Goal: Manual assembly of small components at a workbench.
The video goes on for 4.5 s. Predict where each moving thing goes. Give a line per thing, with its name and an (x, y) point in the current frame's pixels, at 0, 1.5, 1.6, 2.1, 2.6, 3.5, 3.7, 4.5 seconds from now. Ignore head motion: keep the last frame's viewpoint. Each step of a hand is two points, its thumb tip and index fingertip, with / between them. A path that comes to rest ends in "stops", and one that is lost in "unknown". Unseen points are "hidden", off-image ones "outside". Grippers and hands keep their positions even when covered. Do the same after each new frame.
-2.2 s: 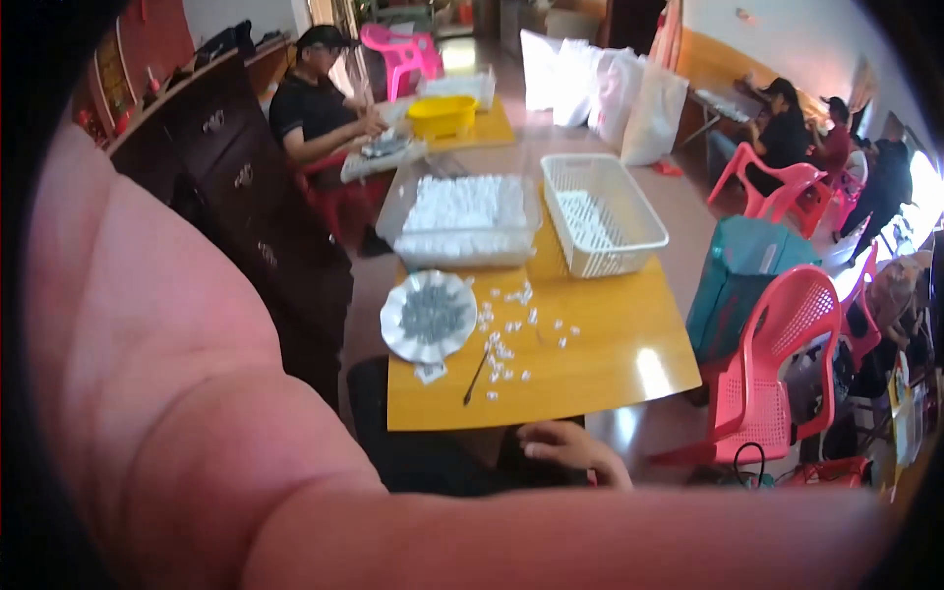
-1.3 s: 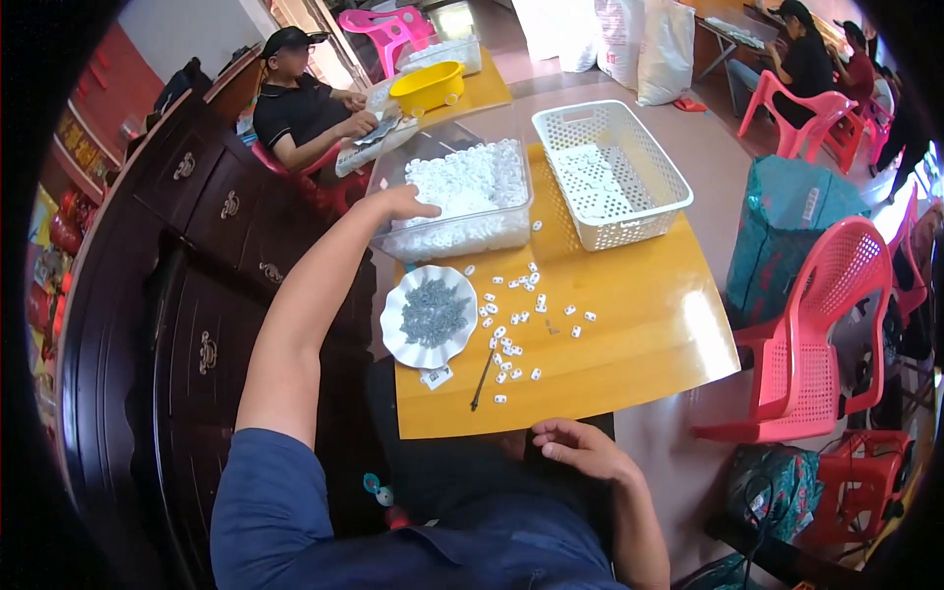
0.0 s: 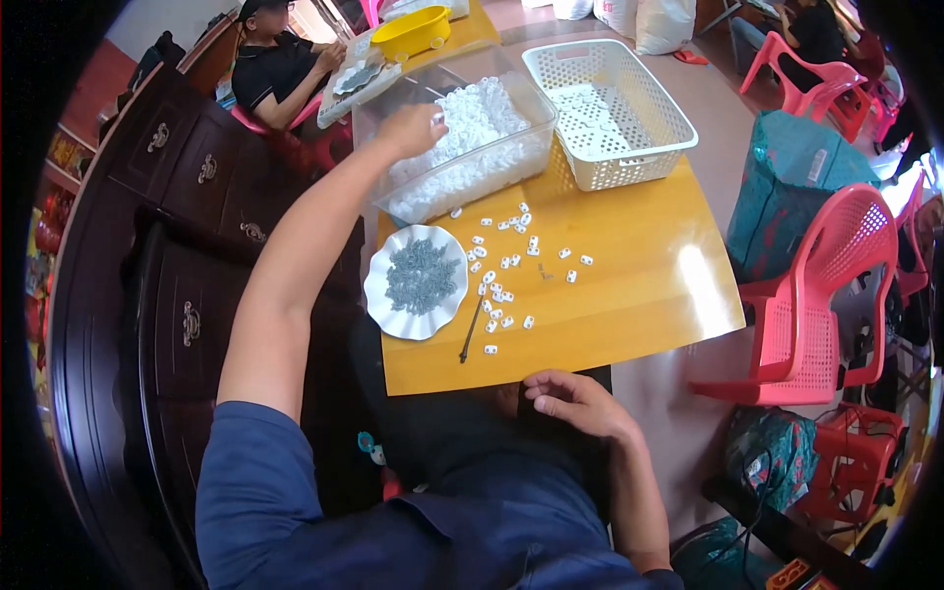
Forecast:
handful of white plastic parts: (438, 121) (564, 314) (554, 323) stops
small white plastic housing: hidden hidden hidden hidden (580, 339) (601, 320) (600, 321) hidden
left hand: (446, 133)/(439, 124) (560, 301)/(563, 275) (552, 295)/(557, 274) (540, 332)/(540, 320) (546, 315)/(545, 305) (513, 250)/(513, 250) (510, 252)/(510, 250) (543, 324)/(549, 319)
right hand: (538, 402)/(529, 385) (536, 399)/(534, 403) (537, 397)/(533, 399) (577, 346)/(568, 343) (588, 334)/(585, 335) (604, 323)/(604, 313) stops

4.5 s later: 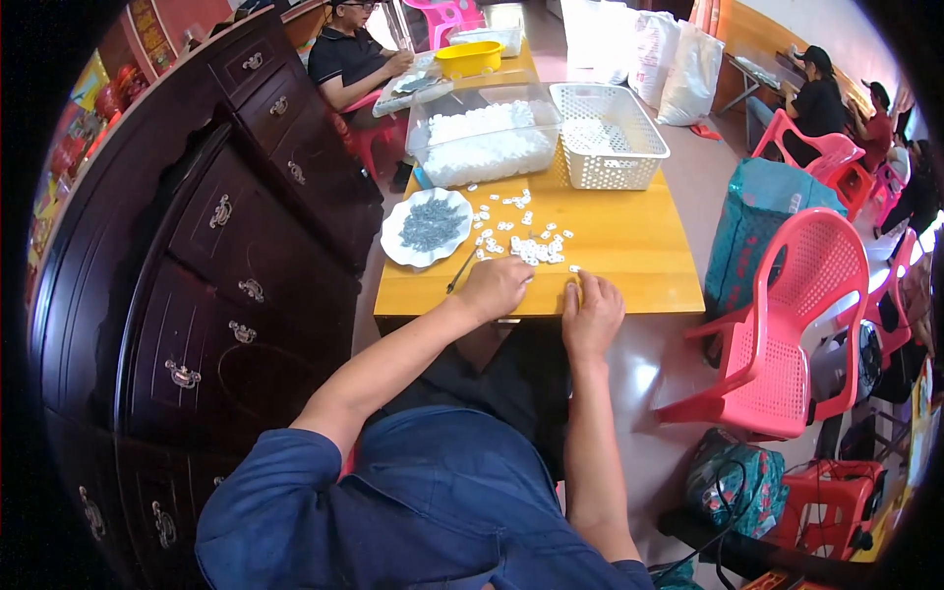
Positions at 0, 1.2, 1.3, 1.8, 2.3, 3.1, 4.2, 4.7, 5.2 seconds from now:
small white plastic housing: hidden hidden hidden (537, 300) (537, 303) (533, 337) hidden (531, 340) (529, 343)
left hand: (523, 279)/(529, 278) (532, 291)/(535, 286) (530, 289)/(531, 284) (531, 294)/(534, 293) (527, 300)/(527, 297) (522, 329)/(522, 330) (520, 330)/(519, 333) stops
right hand: (576, 287)/(581, 278) (544, 295)/(545, 293) (539, 300)/(541, 297) (539, 298)/(541, 295) (538, 302)/(544, 294) (534, 339)/(537, 328) unknown

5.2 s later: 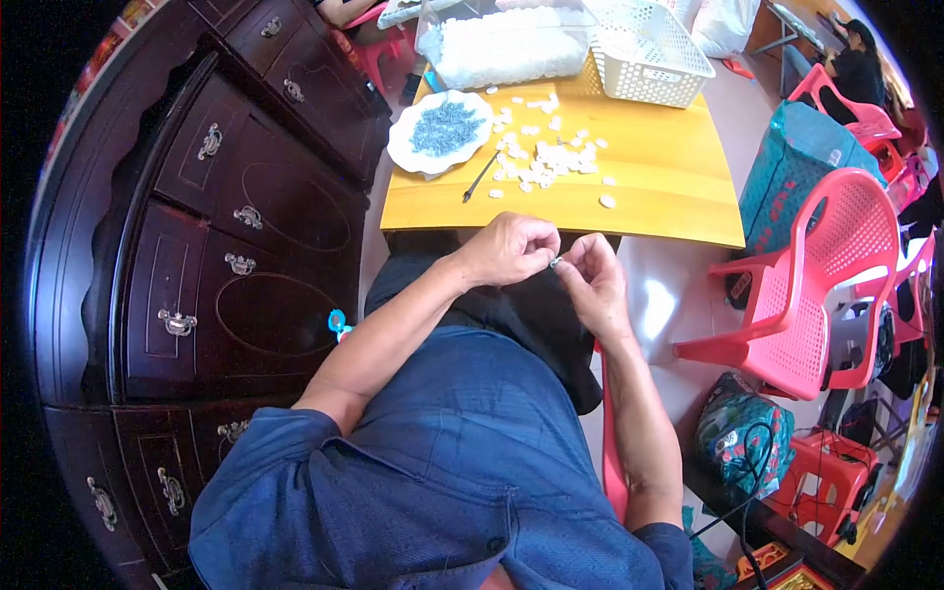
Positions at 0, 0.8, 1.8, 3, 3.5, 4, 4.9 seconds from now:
small white plastic housing: (556, 261) (567, 254) (611, 235) (571, 249) stops
small white plastic cover: hidden hidden (589, 245) (561, 236) (567, 242) stops
left hand: (549, 253)/(548, 254) (557, 242)/(561, 237) (587, 247)/(590, 251) (555, 240)/(564, 228) (560, 242)/(570, 231) (566, 248)/(574, 238) (576, 257)/(580, 231)
right hand: (560, 265)/(572, 262) (569, 255)/(583, 251) (615, 237)/(625, 232) (575, 251)/(578, 239) (573, 254)/(578, 243) (575, 252)/(581, 242) (588, 240)/(588, 239)

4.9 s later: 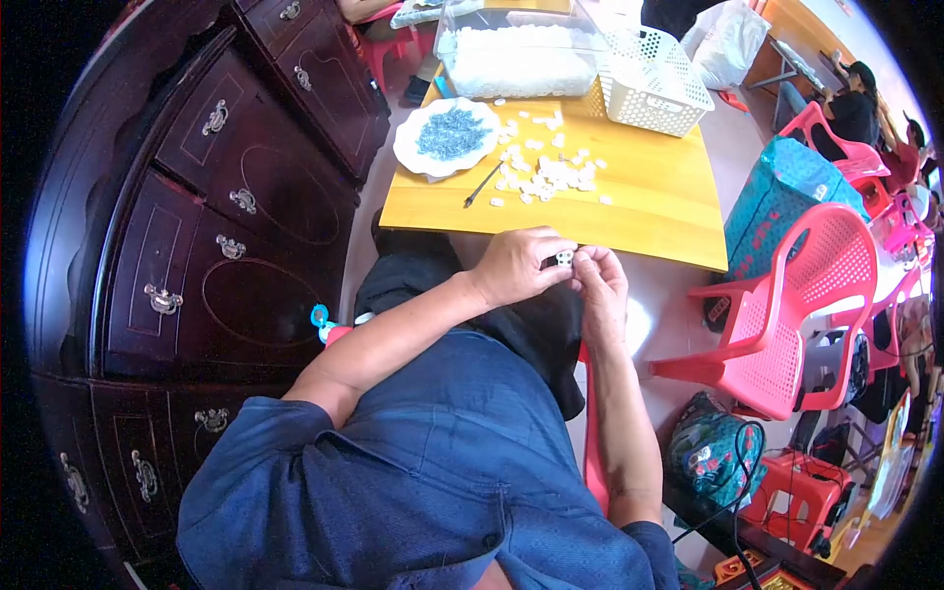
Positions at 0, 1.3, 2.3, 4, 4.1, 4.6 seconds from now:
small white plastic housing: (565, 258) (566, 262) (645, 217) (662, 200) stops
left hand: (570, 269)/(576, 244) (573, 268)/(569, 255) (633, 222)/(638, 212) (581, 224)/(583, 220) (581, 225)/(582, 221) (579, 248)/(572, 243)
right hand: (582, 254)/(582, 253) (582, 256)/(585, 257) outside (588, 258)/(590, 251) stops

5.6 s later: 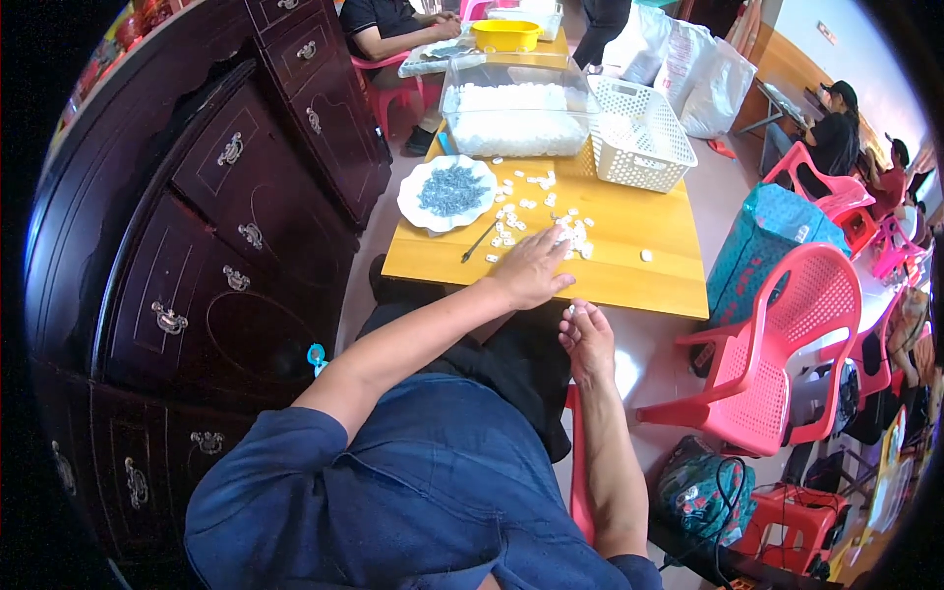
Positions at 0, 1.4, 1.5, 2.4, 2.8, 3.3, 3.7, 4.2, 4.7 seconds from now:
small white plastic housing: (569, 313) (565, 312) (565, 313) (566, 310) (564, 313) (563, 311) (561, 311) (554, 312) (545, 313)
left hand: (568, 278)/(567, 239) (511, 241)/(537, 227) (512, 243)/(536, 227) (511, 246)/(524, 235) (500, 268)/(502, 256) (503, 293)/(503, 277) (506, 295)/(501, 290) (524, 303)/(522, 300) (532, 308)/(538, 292)
right hand: (580, 305)/(574, 303) (575, 306)/(570, 303) (575, 306)/(570, 304) (574, 305)/(569, 303) (571, 307)/(562, 304) (568, 308)/(562, 306) (564, 307)/(559, 306) (557, 311)/(556, 307) (549, 315)/(552, 309)

